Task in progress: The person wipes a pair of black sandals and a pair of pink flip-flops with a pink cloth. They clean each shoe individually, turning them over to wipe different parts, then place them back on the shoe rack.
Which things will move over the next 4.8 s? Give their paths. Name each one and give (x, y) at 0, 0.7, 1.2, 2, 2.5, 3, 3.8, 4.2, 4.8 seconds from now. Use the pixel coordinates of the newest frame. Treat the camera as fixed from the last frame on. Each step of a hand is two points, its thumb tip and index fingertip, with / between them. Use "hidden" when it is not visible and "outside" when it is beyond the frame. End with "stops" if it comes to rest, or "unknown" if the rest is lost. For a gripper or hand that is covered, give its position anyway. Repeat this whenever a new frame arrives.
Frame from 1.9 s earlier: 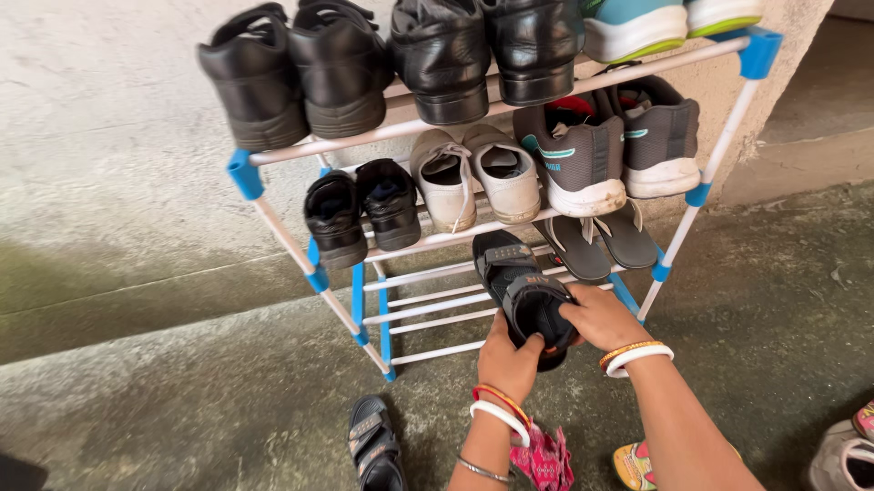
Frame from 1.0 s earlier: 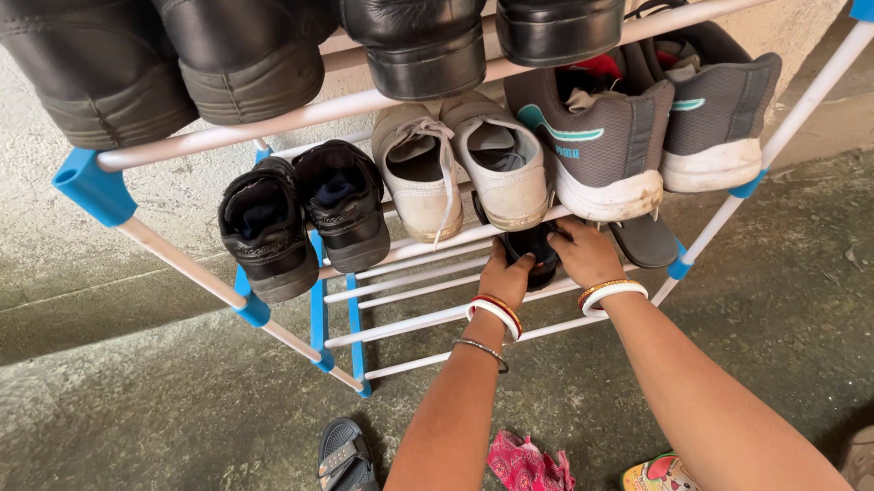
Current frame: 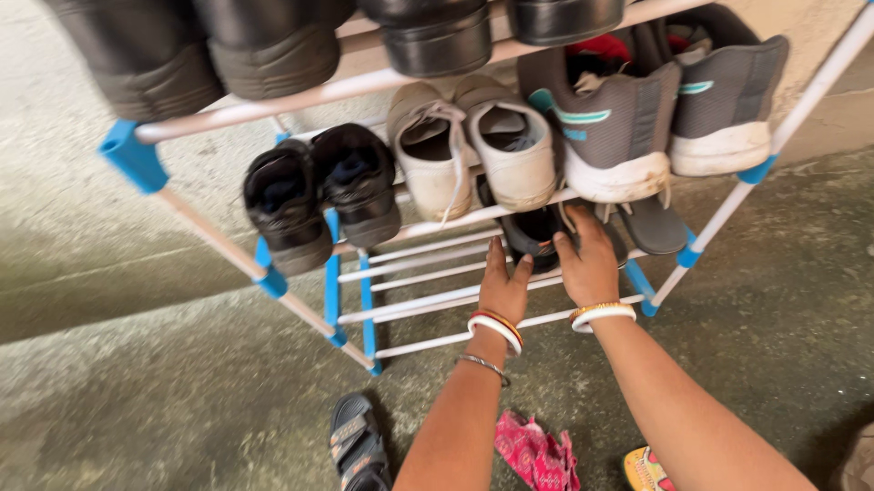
black sandal with grey straps: (530, 232) (511, 243) stops
black sandal with grey straps: (359, 445) (372, 414) (391, 427) (451, 419) (457, 425) (465, 415) (466, 317) (465, 348) (460, 351)
pink patterned cloth: (535, 451) (535, 451) (535, 451) (535, 451) (500, 441) (503, 440) (631, 264) (530, 349) (494, 361)
left hand: (528, 256)/(493, 234) (370, 435)/(339, 418) (368, 476)/(357, 453) (426, 452)/(432, 466) (437, 426)/(448, 422) (438, 429)/(431, 410) (427, 441)/(424, 354) (457, 466)/(457, 354) (420, 447)/(446, 353)
right hand: (559, 236)/(569, 207) (413, 394)/(411, 362) (383, 478)/(370, 431) (464, 446)/(459, 424) (512, 472)/(505, 422) (529, 468)/(511, 442) (612, 293)/(618, 230) (575, 352)/(551, 300) (566, 386)/(522, 356)

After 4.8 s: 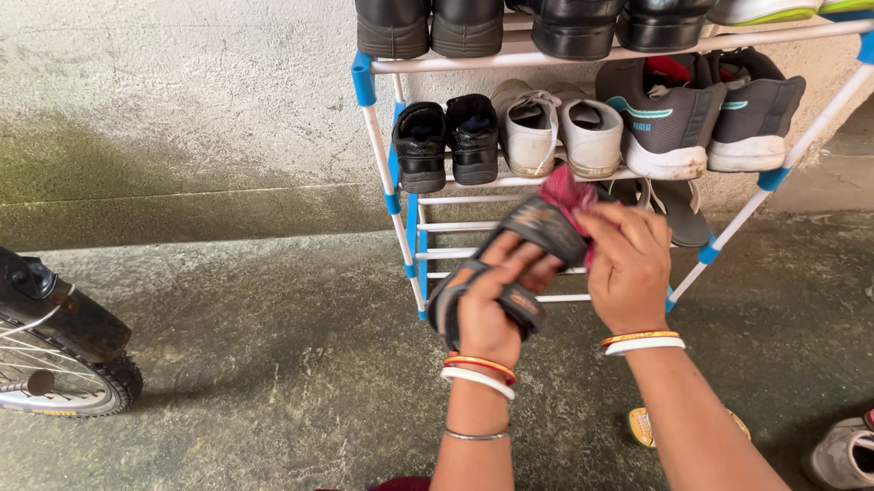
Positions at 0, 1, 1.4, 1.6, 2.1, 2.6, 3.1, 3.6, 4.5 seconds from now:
black sandal with grey straps: (511, 270) (518, 279) (520, 280) (529, 279) (491, 268) (497, 276) (497, 287) (502, 277) (495, 271)
pink patterned cloth: (571, 202) (593, 211) (581, 207) (649, 197) (564, 239) (564, 209) (543, 215) (552, 225) (597, 219)
left hand: (511, 264)/(529, 222) (534, 277)/(549, 241) (534, 277)/(550, 242) (539, 280)/(553, 241) (483, 268)/(489, 228) (495, 271)/(511, 239) (545, 304)/(557, 250) (537, 295)/(542, 245) (512, 262)/(509, 245)
right hand: (602, 242)/(581, 217) (625, 222)/(615, 199) (613, 217)/(601, 203) (665, 204)/(666, 185) (610, 258)/(578, 249) (592, 243)/(572, 217) (568, 246)/(550, 216) (569, 249)/(548, 226) (638, 228)/(609, 214)

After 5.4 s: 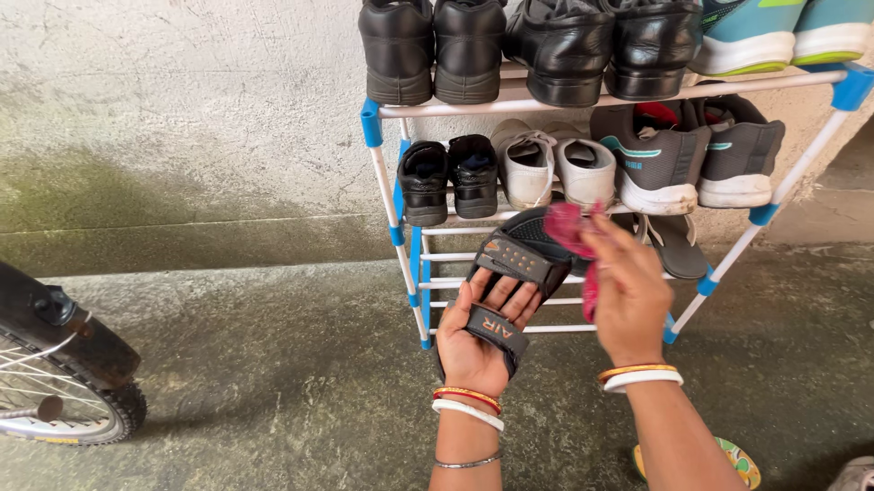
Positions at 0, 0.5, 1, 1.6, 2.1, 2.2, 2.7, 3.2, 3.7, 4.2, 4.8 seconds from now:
black sandal with grey straps: (505, 289) (509, 298) (491, 317) (492, 314) (494, 310) (492, 310) (499, 296) (493, 288) (494, 288) (491, 295) (496, 307)
pink patterned cloth: (574, 239) (530, 239) (534, 246) (552, 234) (568, 243) (536, 254) (578, 238) (564, 240) (532, 245) (544, 265) (570, 271)
left hand: (459, 281)/(494, 259) (509, 290)/(528, 273) (569, 326)/(570, 301) (553, 343)/(541, 266) (556, 346)/(543, 268) (555, 345)/(545, 266) (516, 332)/(512, 256) (492, 315)/(491, 248) (492, 308)/(494, 241) (479, 306)/(487, 258) (481, 304)/(501, 265)
right hand: (602, 255)/(585, 231) (551, 276)/(527, 249) (541, 285)/(515, 272) (567, 266)/(549, 240) (581, 259)/(561, 235) (563, 281)/(535, 263) (612, 263)/(578, 245) (588, 276)/(560, 256) (565, 281)/(529, 259) (574, 288)/(541, 259) (599, 294)/(568, 278)

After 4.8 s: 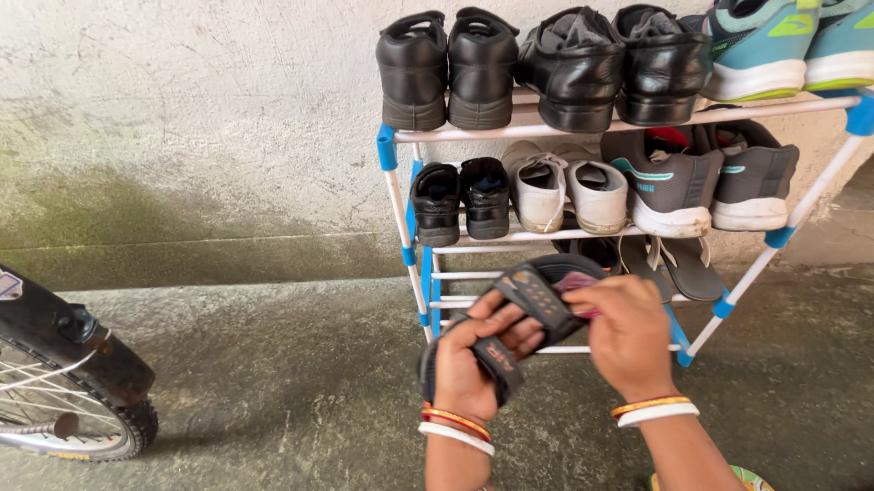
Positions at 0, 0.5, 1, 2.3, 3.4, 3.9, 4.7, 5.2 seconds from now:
black sandal with grey straps: (505, 325) (526, 317) (495, 305) (519, 322) (519, 306) (510, 307) (481, 282) (474, 284)
pink patterned cloth: (578, 289) (581, 269) (569, 296) (572, 273) (596, 247) (542, 258) (558, 297) (527, 302)
left hand: (490, 321)/(510, 283) (484, 315)/(507, 298) (448, 315)/(471, 286) (537, 304)/(556, 291) (474, 295)/(515, 277) (472, 291)/(509, 268) (419, 305)/(458, 270) (414, 308)/(451, 275)
right hand: (607, 313)/(576, 297) (586, 292)/(587, 251) (593, 298)/(583, 268) (595, 291)/(566, 274) (593, 278)/(595, 245) (563, 301)/(543, 270) (588, 316)/(564, 291) (550, 331)/(525, 308)

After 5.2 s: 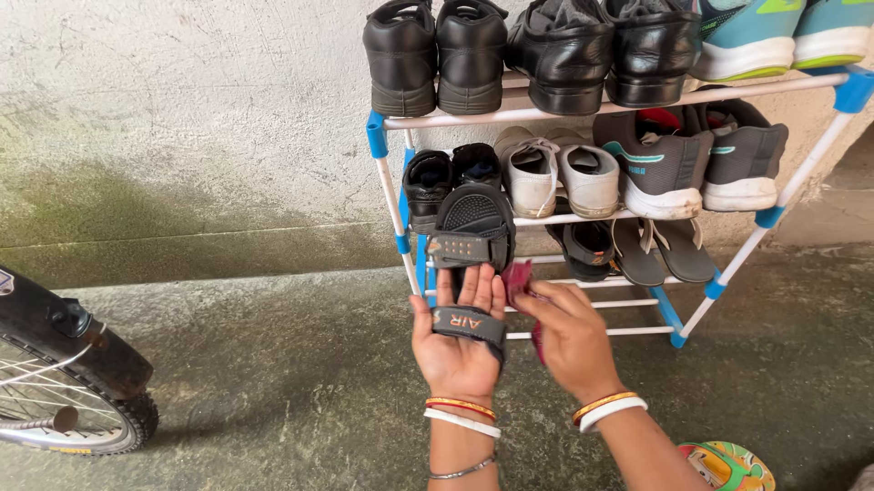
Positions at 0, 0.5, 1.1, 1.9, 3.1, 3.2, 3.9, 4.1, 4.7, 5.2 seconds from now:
black sandal with grey straps: (470, 273) (483, 275) (446, 282) (521, 298) (559, 264) (582, 279) (542, 255) (547, 251) (460, 240) (473, 234)
pink patterned cloth: (523, 289) (521, 272) (489, 316) (555, 267) (678, 254) (688, 234) (571, 238) (564, 227) (496, 295) (502, 278)
left hand: (409, 298)/(447, 264) (419, 289)/(464, 252) (359, 310)/(433, 251) (604, 312)/(602, 287) (527, 301)/(529, 302) (555, 308)/(545, 303) (528, 296)/(522, 293) (542, 300)/(521, 291) (439, 288)/(466, 274) (455, 281)/(484, 277)
right hand: (546, 318)/(521, 296) (545, 305)/(520, 280) (525, 343)/(498, 325) (572, 291)/(571, 261) (696, 236)/(684, 228) (754, 232)/(732, 210) (575, 270)/(577, 224) (566, 267)/(570, 214) (529, 336)/(503, 304) (522, 310)/(508, 286)

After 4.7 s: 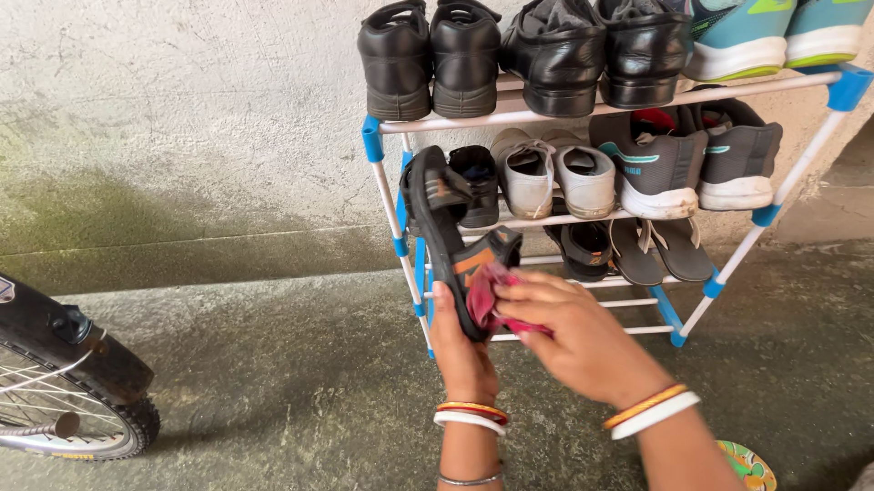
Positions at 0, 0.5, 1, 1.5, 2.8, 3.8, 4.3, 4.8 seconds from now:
black sandal with grey straps: (457, 243) (470, 236) (454, 241) (478, 240) (500, 234) (473, 240) (482, 261) (546, 280)
pink patterned cloth: (493, 297) (499, 280) (474, 275) (519, 253) (566, 300) (558, 296) (486, 297) (529, 264)
left hand: (437, 290)/(464, 276) (452, 283)/(482, 279) (453, 276)/(479, 272) (472, 276)/(493, 274) (471, 284)/(503, 274) (482, 290)/(460, 274) (450, 297)/(444, 267) (487, 305)/(490, 292)
right hand: (526, 337)/(500, 305) (518, 311)/(504, 288) (499, 323)/(474, 289) (535, 290)/(515, 256) (532, 321)/(544, 284) (549, 308)/(548, 285) (515, 316)/(489, 292) (558, 276)/(544, 248)

